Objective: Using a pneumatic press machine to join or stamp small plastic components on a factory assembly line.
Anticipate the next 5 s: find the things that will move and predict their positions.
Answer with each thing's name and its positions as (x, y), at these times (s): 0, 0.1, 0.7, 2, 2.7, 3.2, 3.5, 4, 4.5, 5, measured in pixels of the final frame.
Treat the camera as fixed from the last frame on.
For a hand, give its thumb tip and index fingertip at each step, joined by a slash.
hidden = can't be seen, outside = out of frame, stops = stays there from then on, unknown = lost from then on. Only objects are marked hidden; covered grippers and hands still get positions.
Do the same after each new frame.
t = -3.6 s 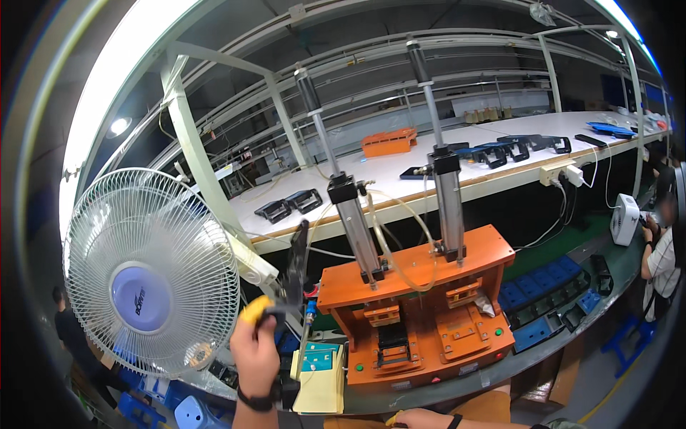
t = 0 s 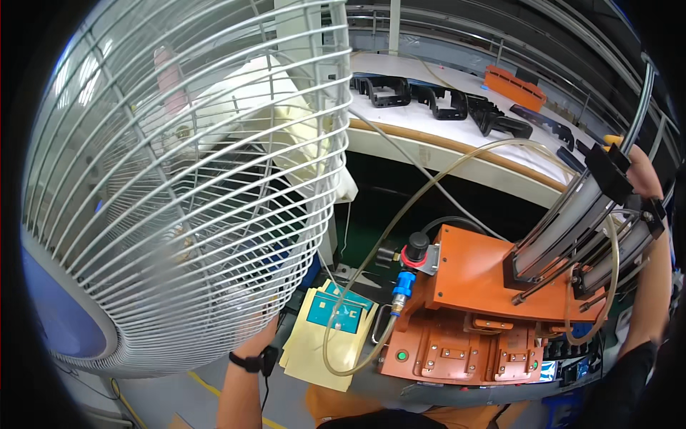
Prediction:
teal adhesive film piece: hidden hidden hidden (397, 412) (447, 358) (452, 307) (456, 319) (463, 331) stops
yellow backing paper: hidden hidden hidden (380, 414) (491, 420) outside hidden hidden hidden hidden
left hand: (275, 309)/(272, 303) (284, 300)/(281, 294) (349, 392)/(348, 372) (386, 426)/(386, 414) (445, 326)/(442, 317) (444, 282)/(450, 264) (448, 288)/(459, 271) (414, 362)/(427, 339) (242, 288)/(240, 285) (260, 209)/(255, 202)
right hand: (620, 137)/(607, 136) (649, 162)/(638, 155) (619, 394)/(617, 375) outside/(385, 424) outside/(505, 426) outside outside (486, 407)/(488, 403) (468, 397)/(469, 393) (472, 395)/(471, 390)

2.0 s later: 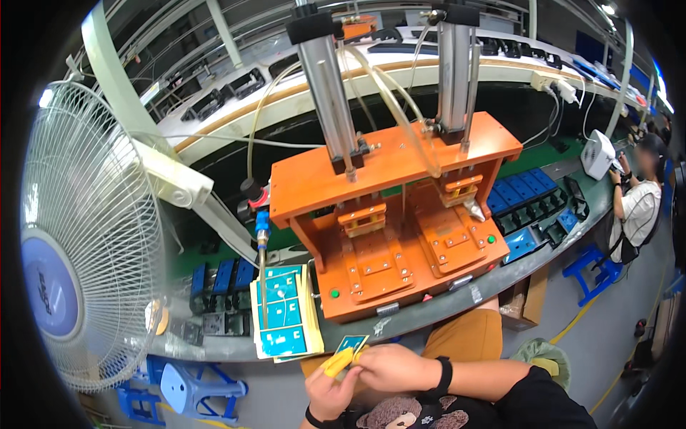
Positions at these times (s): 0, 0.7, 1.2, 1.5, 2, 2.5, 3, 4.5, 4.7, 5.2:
black plastic bracket: hidden hidden hidden hidden hidden hidden hidden (242, 365) (339, 405) (369, 261)
teal adhesive film piece: (349, 347) (370, 278) (362, 236) (368, 243) (367, 246) (367, 246) (367, 246) (367, 246) (367, 246) hidden
yellow backing paper: (345, 359) (487, 318) (543, 392) hidden hidden hidden hidden hidden hidden hidden
left hand: (358, 369)/(346, 356) (350, 251)/(346, 247) (343, 220)/(340, 204) (347, 223)/(346, 204) (343, 297)/(339, 271) (206, 320)/(205, 320) (198, 258)/(192, 254) (231, 387)/(223, 376) outside (361, 294)/(357, 285)
right hand: (359, 375)/(361, 369) (510, 320)/(507, 315) (547, 390)/(545, 386) (541, 380)/(539, 381) (475, 308)/(475, 304) (448, 309)/(446, 305) (446, 304)/(443, 300) stops

